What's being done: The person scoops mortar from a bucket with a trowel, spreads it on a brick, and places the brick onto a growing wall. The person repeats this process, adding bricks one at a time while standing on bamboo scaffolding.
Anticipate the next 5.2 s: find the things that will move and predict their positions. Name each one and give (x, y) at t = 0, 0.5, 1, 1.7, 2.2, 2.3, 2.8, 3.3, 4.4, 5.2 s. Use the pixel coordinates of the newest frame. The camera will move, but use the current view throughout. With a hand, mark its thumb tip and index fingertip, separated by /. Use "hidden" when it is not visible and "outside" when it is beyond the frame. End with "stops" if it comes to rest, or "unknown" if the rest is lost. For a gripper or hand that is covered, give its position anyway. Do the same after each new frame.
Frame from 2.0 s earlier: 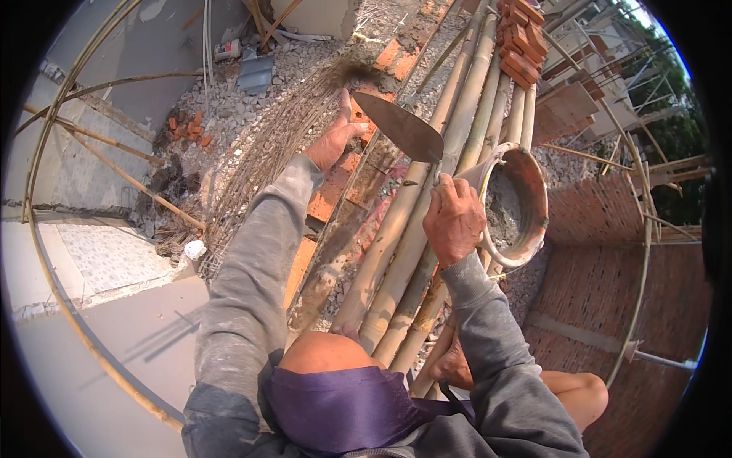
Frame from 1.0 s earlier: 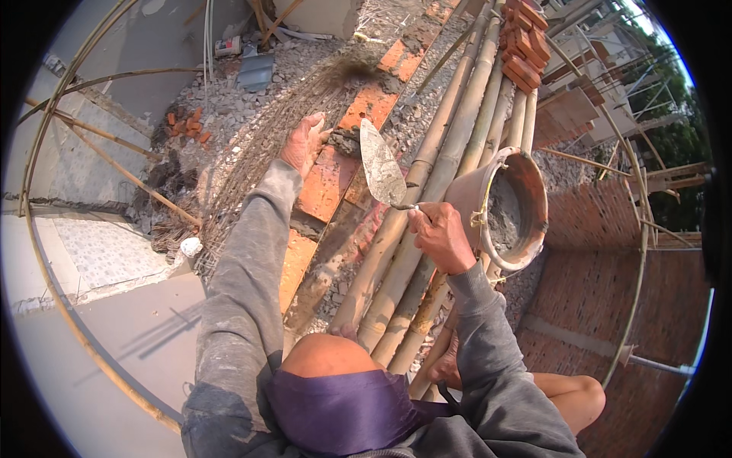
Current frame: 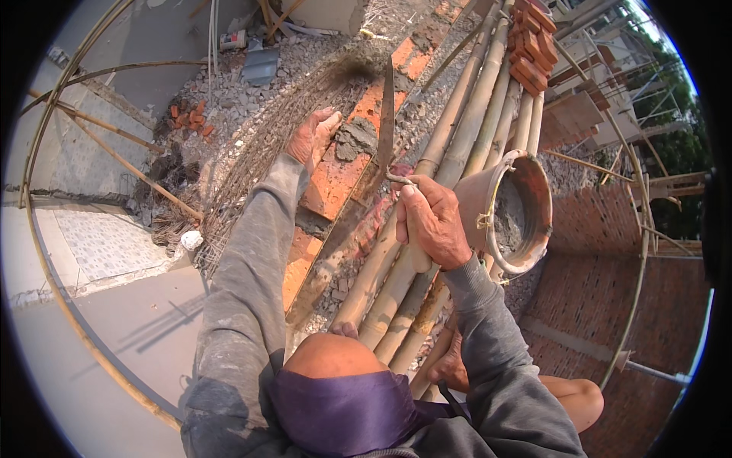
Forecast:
metal trowel with wooden handle: (390, 158) (361, 170) (392, 200) (419, 162) (397, 166) (391, 177) (360, 226) (463, 175) (533, 244) (375, 208)
left hand: (324, 108)/(337, 114) (327, 109)/(338, 115) (339, 111)/(338, 110) (340, 109)/(341, 107) (343, 111)/(346, 113) (337, 119)/(346, 119) (276, 199)/(300, 186) (293, 206)/(298, 182) (270, 187)/(286, 174) (279, 185)/(296, 179)
right hand: (406, 186)/(396, 199) (373, 183)/(368, 204) (395, 212)/(379, 224) (433, 203)/(437, 190) (431, 200)/(426, 186) (428, 210)/(419, 193) (400, 282)/(382, 249) (501, 242)/(499, 209) (559, 262)/(561, 258) (409, 249)/(413, 235)

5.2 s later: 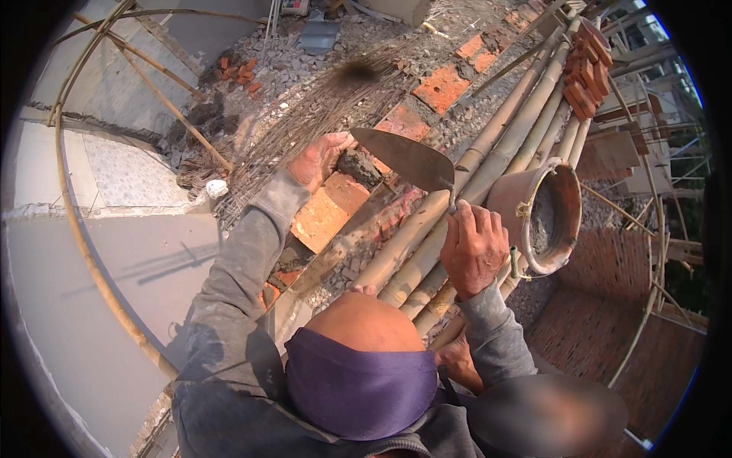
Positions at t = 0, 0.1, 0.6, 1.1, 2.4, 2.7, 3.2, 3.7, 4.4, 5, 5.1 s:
metal trowel with wooden handle: (429, 172) (429, 172) (416, 192) (413, 206) (382, 264) (412, 258) (424, 169) (448, 191) (437, 186) (426, 187) (413, 199)
left hand: (338, 134)/(351, 135) (334, 130)/(354, 133) (327, 129)/(352, 128) (333, 130)/(352, 128) (356, 147)/(357, 135) (357, 148)/(356, 133) (351, 149)/(358, 136) (350, 151)/(366, 141) (347, 158)/(353, 141) (353, 158)/(360, 139) (358, 158)/(360, 139)
right hand: (451, 218)/(459, 205) (451, 220)/(462, 204) (455, 210)/(458, 201) (450, 219)/(458, 215) (383, 275)/(382, 286) (440, 291)/(447, 282) (440, 175)/(443, 181) (493, 225)/(489, 212) (468, 212)/(465, 212) (459, 213)/(455, 210) (460, 221)/(455, 214)

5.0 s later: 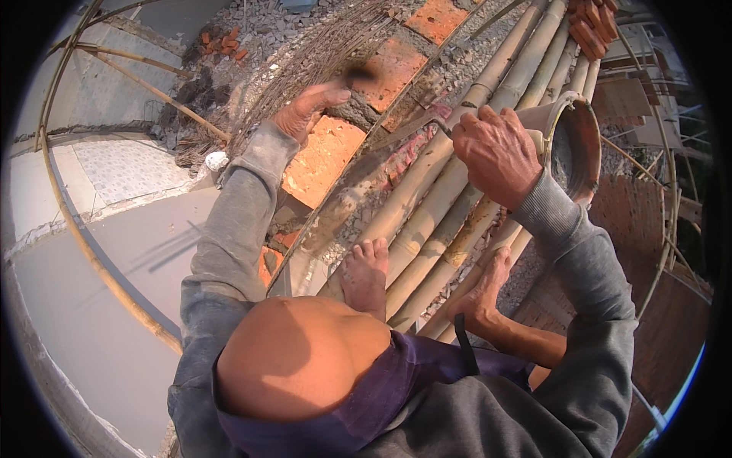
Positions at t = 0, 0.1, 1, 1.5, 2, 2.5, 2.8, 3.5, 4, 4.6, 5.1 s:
metal trowel with wooden handle: (430, 124) (420, 137) (443, 164) (437, 126) (441, 104) (458, 113) (402, 148) (610, 176) (546, 24) outside (433, 6)
left hand: (343, 98)/(351, 80) (349, 98)/(351, 80) (362, 98)/(359, 77) (362, 100)/(358, 78) (347, 97)/(351, 77) (338, 87)/(343, 72) (356, 75)/(339, 70) (477, 255)/(508, 186) (449, 249)/(458, 222) (431, 244)/(428, 223) (461, 235)/(461, 210)
right hand: (470, 150)/(466, 147) (472, 159)/(466, 152) (470, 189)/(462, 182) (472, 155)/(468, 148) (488, 130)/(488, 129) (500, 163)/(511, 165) (420, 202)/(432, 205) (622, 245)/(613, 231) (585, 58)/(573, 37) outside outside

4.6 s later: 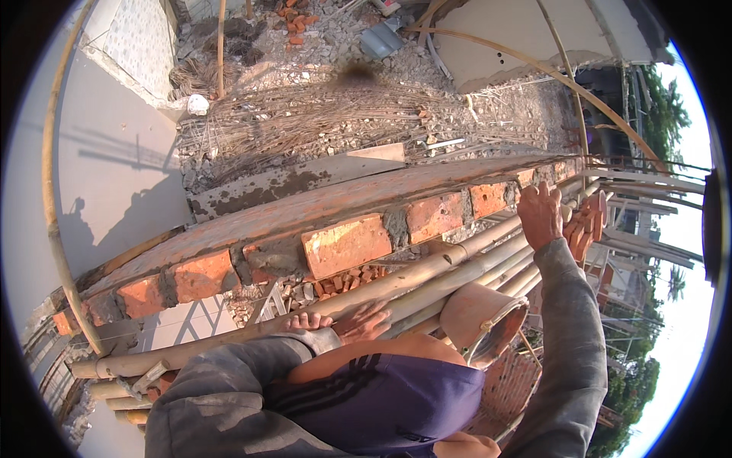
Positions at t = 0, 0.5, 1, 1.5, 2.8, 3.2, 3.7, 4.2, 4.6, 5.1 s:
metal trowel with wooden handle: (538, 183) (481, 169) (353, 183) (560, 349) (493, 348) stops
orange clay brick: hidden hidden hidden hidden hidden (281, 447) (337, 457) (397, 406) (374, 377) (384, 397)
left hand: (349, 335)/(354, 317) (379, 342)/(389, 325) (332, 323)/(322, 321) (356, 330)/(369, 306) (343, 321)/(364, 294) (329, 349)/(338, 330) (327, 384)/(339, 361) (369, 396)/(404, 385) (355, 385)/(364, 357) (376, 400)/(375, 373)
right hand: (529, 206)/(527, 201) (502, 179)/(500, 179) (414, 206)/(409, 201) (573, 374)/(577, 372) (483, 368)/(486, 362) (360, 400)/(348, 401) (346, 441)/(350, 448) (408, 405)/(384, 397) (278, 430)/(280, 434) (237, 412)/(246, 417)

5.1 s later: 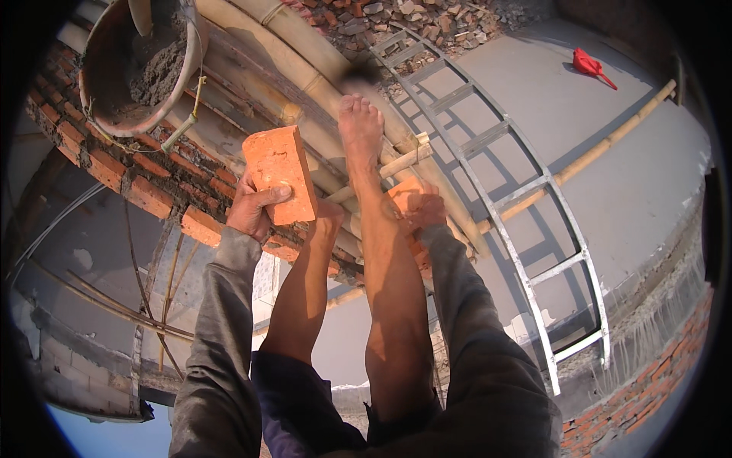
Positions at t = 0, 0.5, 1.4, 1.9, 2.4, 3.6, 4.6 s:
orange clay brick: (280, 174) (287, 166) (310, 158) (238, 71) (226, 94) stops
orange clay brick: (406, 197) (431, 188) (306, 201) (255, 86) (243, 107) stops
orange clay brick: hidden hidden hidden (418, 213) (435, 149) (257, 138) (257, 138)
short orange brick piece: hidden hidden hidden hidden hidden (436, 243) (273, 137)
left hand: (284, 189)/(275, 157) (293, 176)/(286, 143) (297, 179)/(311, 155) (265, 95)/(241, 73) (268, 171)/(226, 145) (261, 205)/(240, 184) (270, 156)/(259, 127)
right hand: (414, 201)/(428, 187) (445, 202)/(456, 185) (406, 171)/(427, 173) (362, 109)/(358, 100) (449, 140)/(463, 129) (445, 258)/(446, 234) (395, 224)/(413, 181)

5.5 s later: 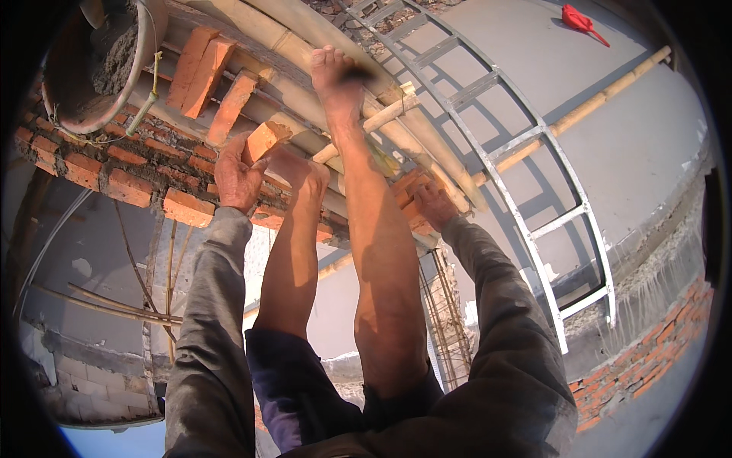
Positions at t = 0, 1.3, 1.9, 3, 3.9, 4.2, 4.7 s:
short orange brick piece: (265, 141) (271, 150) (276, 106) stops
orange clay brick: (412, 192) (247, 105) (251, 100) stops
orange clay brick: hidden hidden (435, 213) (288, 160) (252, 210) (240, 235) (275, 248)
left hand: (265, 160)/(255, 136) (274, 174)/(259, 147) (274, 132)/(256, 114) (295, 172)/(279, 125) (249, 215)/(235, 184) (229, 244)/(222, 214) (267, 259)/(258, 226)
right hand: (415, 203)/(408, 181) (274, 92)/(265, 70) (442, 202)/(442, 175) (403, 168)/(411, 146) (325, 67)/(326, 60) (329, 67)/(328, 60) (330, 62)/(329, 56)

